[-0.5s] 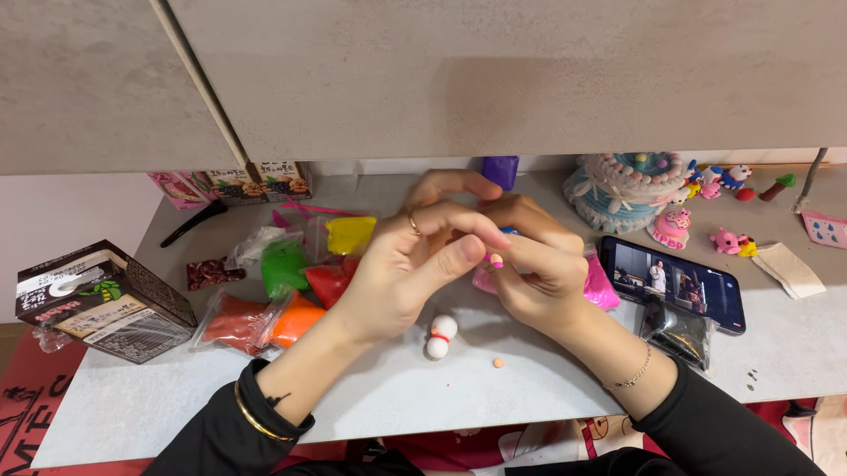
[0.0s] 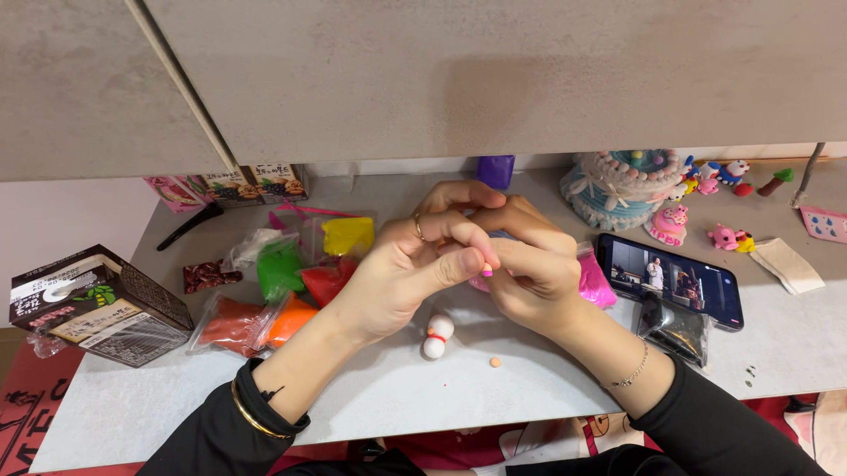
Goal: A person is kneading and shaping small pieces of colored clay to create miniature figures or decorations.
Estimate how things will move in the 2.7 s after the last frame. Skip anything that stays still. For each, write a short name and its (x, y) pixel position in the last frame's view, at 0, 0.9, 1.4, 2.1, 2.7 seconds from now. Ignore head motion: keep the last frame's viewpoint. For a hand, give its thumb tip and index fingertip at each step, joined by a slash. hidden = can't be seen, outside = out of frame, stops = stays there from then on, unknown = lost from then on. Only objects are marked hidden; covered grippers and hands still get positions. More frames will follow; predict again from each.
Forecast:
pink sculpting tool: (487, 274) (531, 190) (494, 205) (473, 222) (463, 232)
tiny peach clay piece: (486, 267) (545, 182) (501, 199) (478, 216) (464, 229)
left hand: (484, 261)/(493, 267) (502, 325)/(488, 313) (498, 334)/(492, 310) (482, 233)/(461, 190) (482, 239)/(480, 207)
right hand: (463, 256)/(458, 255) (506, 184)/(493, 188) (475, 204)/(465, 206) (458, 225)/(455, 228) (456, 231)/(455, 240)

